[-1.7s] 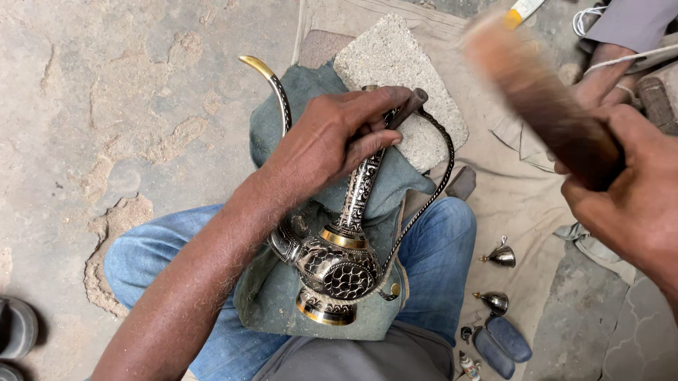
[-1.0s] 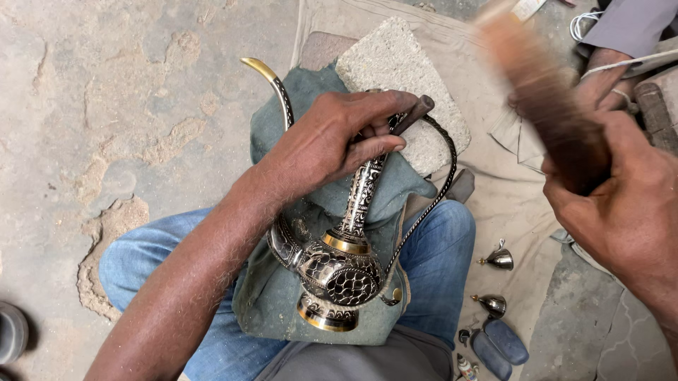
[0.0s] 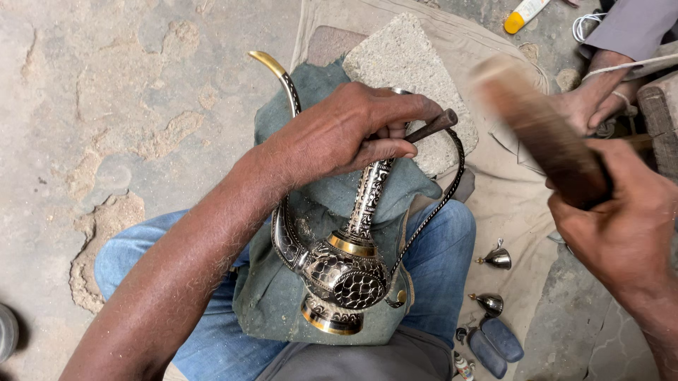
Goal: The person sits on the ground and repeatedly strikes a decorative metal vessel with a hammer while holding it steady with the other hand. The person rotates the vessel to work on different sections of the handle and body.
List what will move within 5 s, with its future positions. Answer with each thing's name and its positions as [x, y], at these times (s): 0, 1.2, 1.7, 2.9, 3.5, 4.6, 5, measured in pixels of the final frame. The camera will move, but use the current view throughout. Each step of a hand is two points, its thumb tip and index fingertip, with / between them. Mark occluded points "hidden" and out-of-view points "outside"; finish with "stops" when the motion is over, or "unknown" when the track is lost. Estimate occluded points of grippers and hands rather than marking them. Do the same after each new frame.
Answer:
metal chisel: [430, 128] [435, 135] [437, 136] [437, 113] hidden hidden hidden
wooden mallet stick: [542, 132] [606, 137] [633, 195] [564, 147] hidden [384, 232] [388, 210]
engraved metal ewer: [353, 246] [355, 247] [355, 247] [351, 242] hidden [332, 192] [324, 174]
left hand: [419, 158]/[443, 110] [422, 159]/[447, 115] [423, 158]/[451, 119] [433, 140]/[451, 92] unknown
right hand: [558, 182]/[576, 154] [567, 197]/[578, 175] [570, 184]/[597, 169] [526, 205]/[540, 183] [377, 216]/[388, 186] [379, 226]/[388, 188] [363, 223]/[392, 177]

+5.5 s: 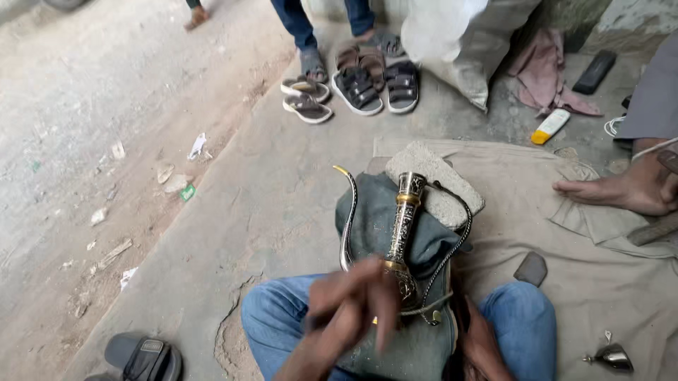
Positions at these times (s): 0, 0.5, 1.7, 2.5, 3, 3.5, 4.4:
metal chisel: hidden hidden hidden [414, 227] [402, 211] [399, 235] [396, 272]
wooden mallet stick: hidden hidden hidden [476, 368] [476, 368] outside [506, 365]
engraved metal ewer: [396, 265] [396, 265] [396, 265] [396, 265] [396, 265] [396, 265] [384, 244]
left hand: [357, 292]/[372, 244] [402, 292]/[435, 252] [422, 232]/[422, 207] [413, 186]/[432, 148] [412, 171]/[423, 136] [348, 231]/[349, 223] [396, 298]/[399, 281]
right hand: [461, 303]/[458, 266] [441, 315]/[462, 270] [434, 308]/[457, 260] [445, 316]/[464, 282] [449, 316]/[461, 276] [475, 331]/[470, 315] [486, 335]/[483, 320]

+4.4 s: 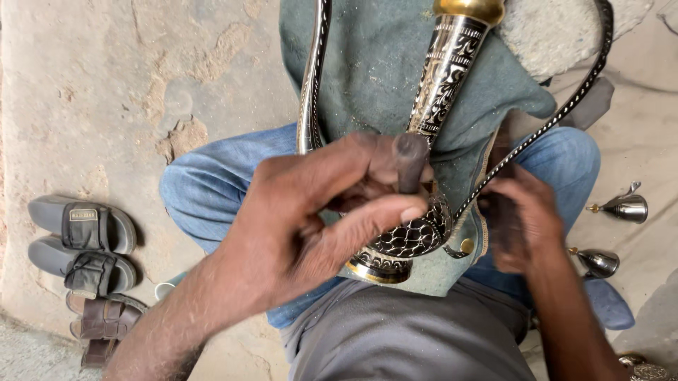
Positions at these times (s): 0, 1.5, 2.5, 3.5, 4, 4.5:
metal chisel: [410, 164] [470, 177] [472, 180] [466, 182] [469, 184] [448, 199]
wooden mallet stick: [505, 212] [674, 115] [602, 145] [620, 134] outside [569, 194]
left hand: [408, 224]/[413, 178] [451, 219]/[484, 145] [445, 219]/[478, 153] [451, 224]/[482, 156] [446, 224]/[478, 159] [425, 228]/[464, 183]
right hand: [493, 180]/[492, 157] [601, 218]/[602, 208] [591, 169]/[601, 191] [606, 203]/[630, 167] [603, 213]/[632, 175] [593, 223]/[626, 184]

